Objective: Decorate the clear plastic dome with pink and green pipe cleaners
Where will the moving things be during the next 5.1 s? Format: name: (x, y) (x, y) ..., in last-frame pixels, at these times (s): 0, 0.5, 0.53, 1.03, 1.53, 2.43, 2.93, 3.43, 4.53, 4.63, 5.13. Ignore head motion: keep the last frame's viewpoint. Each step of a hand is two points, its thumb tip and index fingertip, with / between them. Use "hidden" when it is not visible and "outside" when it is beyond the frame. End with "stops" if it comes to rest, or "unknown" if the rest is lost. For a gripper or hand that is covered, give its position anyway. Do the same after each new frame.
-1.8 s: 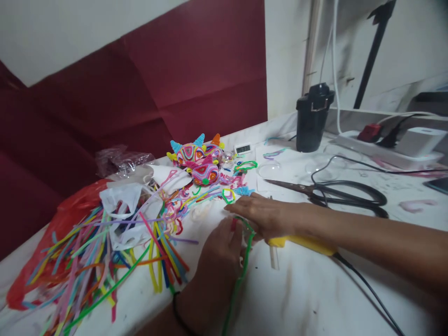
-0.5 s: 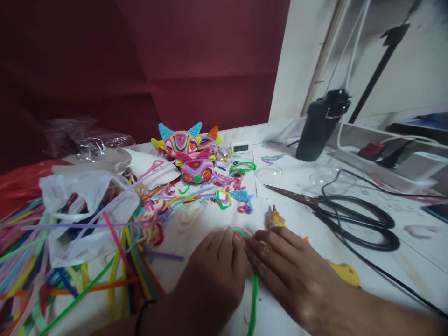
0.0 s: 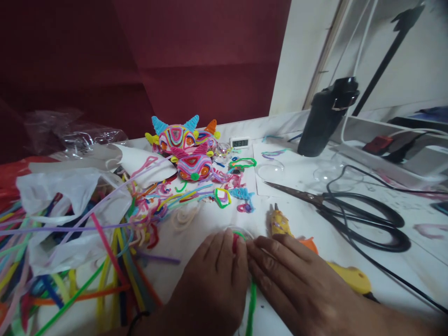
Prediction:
long green pipe cleaner: (253, 291) (252, 292) (252, 293) (254, 289) (254, 289) (251, 295) (246, 304) (243, 308) (262, 289) stops
clear plastic dome with pink center: (237, 244) (238, 243) (238, 243) (241, 245) (244, 246) (243, 249) (241, 255) (238, 255) (255, 244) (253, 246) (254, 251)
left hand: (237, 267)/(242, 245) (238, 259)/(243, 245) (238, 258)/(243, 245) (233, 246)/(241, 245) (240, 252)/(251, 250) (237, 255)/(250, 253) (236, 263)/(247, 253) (236, 276)/(242, 247) (253, 262)/(264, 247) (253, 262)/(262, 248) (249, 269)/(256, 248)
right hand: (273, 285)/(244, 265) (271, 285)/(244, 267) (270, 285)/(243, 266) (267, 279)/(244, 262) (267, 276)/(244, 263) (265, 282)/(244, 262) (259, 280)/(243, 264) (259, 278)/(247, 267) (263, 269)/(258, 267) (268, 272)/(257, 265) (279, 278)/(256, 260)

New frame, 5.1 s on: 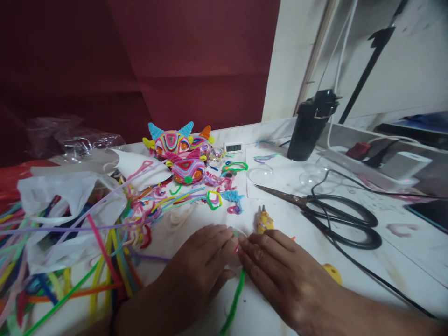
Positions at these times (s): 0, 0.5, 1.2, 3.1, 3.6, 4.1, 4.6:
long green pipe cleaner: (242, 282) (243, 285) (242, 289) (243, 288) (241, 291) (241, 296) (247, 293)
left hand: (231, 265)/(239, 246) (231, 264)/(239, 245) (227, 271)/(238, 249) (224, 269)/(236, 251) (231, 277)/(235, 248) (231, 269)/(238, 250) (229, 260)/(243, 252)
right hand: (254, 271)/(238, 258) (265, 280)/(240, 262) (254, 277)/(239, 264) (262, 280)/(240, 264) (257, 271)/(238, 264) (253, 264)/(238, 262) (254, 264)/(238, 262)

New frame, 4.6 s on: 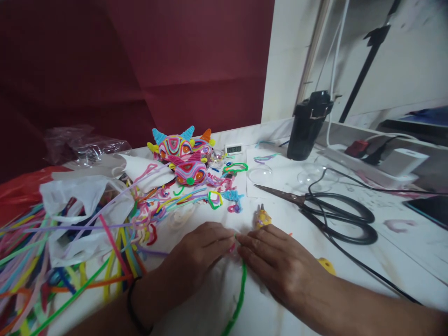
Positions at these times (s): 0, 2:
yellow hot glue gun: (265, 222) (291, 238)
long green pipe cleaner: (244, 282) (257, 266)
right hand: (250, 256)/(236, 255) (307, 243)/(296, 243)

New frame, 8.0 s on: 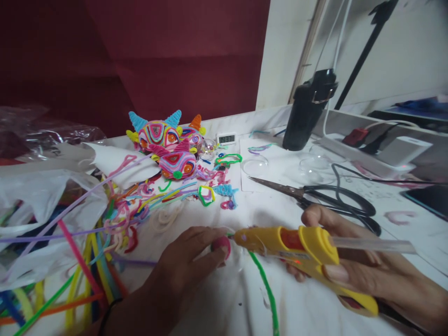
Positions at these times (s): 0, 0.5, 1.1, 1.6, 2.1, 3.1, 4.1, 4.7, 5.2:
yellow hot glue gun: (302, 252) (307, 257) (298, 254) (274, 262) (291, 236) stops
long green pipe cleaner: (267, 284) (268, 285) (270, 293) (269, 301) (288, 314) (269, 326) (233, 309) (228, 325) (252, 312)
clear plastic dome with pink center: (224, 252) (224, 252) (223, 258) (220, 261) (221, 262) (224, 257) (223, 260) (218, 262) (227, 250)
left hand: (215, 262)/(230, 255) (213, 260)/(227, 255) (218, 261)/(228, 258) (217, 260)/(226, 258) (216, 262)/(225, 262) (217, 262)/(228, 257) (218, 269)/(236, 260) (223, 274)/(238, 258) (230, 266)/(236, 255)
right hand: (322, 266)/(306, 231) (332, 275)/(315, 239) (311, 255)/(307, 235) (264, 268)/(254, 254) (257, 259)/(249, 267) (253, 266)/(243, 284) (261, 264)/(253, 277) (228, 266)/(214, 226) (230, 252)/(217, 239)

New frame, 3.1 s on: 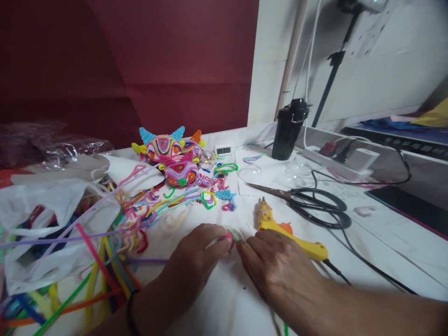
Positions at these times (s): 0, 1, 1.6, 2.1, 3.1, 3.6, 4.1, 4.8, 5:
long green pipe cleaner: (270, 294) (241, 285) (236, 301) (255, 290) (265, 278) (266, 277) (265, 282) (258, 279) (259, 280)
left hand: (225, 249)/(234, 245) (226, 254)/(240, 246) (231, 258)/(242, 245) (236, 252)/(240, 244) (228, 235)/(225, 242) (223, 236)/(227, 232) (223, 235)/(228, 242) (223, 234)/(231, 239) (224, 235)/(231, 239)
right hand: (254, 251)/(247, 267) (260, 249)/(254, 261) (233, 256)/(220, 223) (234, 244)/(223, 233) (234, 246)/(228, 242) (235, 244)/(232, 245) (239, 244)/(237, 246) (233, 244)/(239, 249) (233, 243)/(238, 248)

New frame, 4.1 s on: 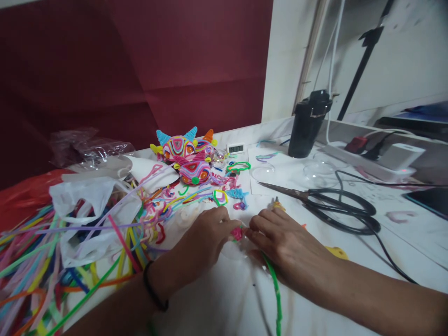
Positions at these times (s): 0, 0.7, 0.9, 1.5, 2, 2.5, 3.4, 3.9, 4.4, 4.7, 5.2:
yellow hot glue gun: (281, 211) (281, 211) (281, 211) (281, 211) (281, 211) (281, 211) (281, 211) (285, 235) (288, 231) (302, 229) (294, 234)
long green pipe cleaner: (274, 280) (267, 277) (268, 278) (271, 277) (269, 272) (267, 268) (281, 274) (284, 276) (285, 276) (293, 266) (291, 268)
left hand: (233, 232)/(238, 239) (233, 231)/(242, 236) (234, 232)/(242, 236) (234, 233)/(233, 247) (229, 235)/(234, 241) (229, 234)/(233, 237) (234, 237)/(237, 240) (233, 235)/(238, 232) stops
right hand: (249, 242)/(247, 243) (243, 241)/(249, 247) (243, 240)/(248, 245) (239, 241)/(245, 246) (240, 242)/(246, 246) (240, 242)/(249, 248) (267, 239)/(261, 240) (296, 251)/(282, 230) (297, 243)/(290, 230) (329, 241)/(311, 223) (311, 248)/(295, 236)

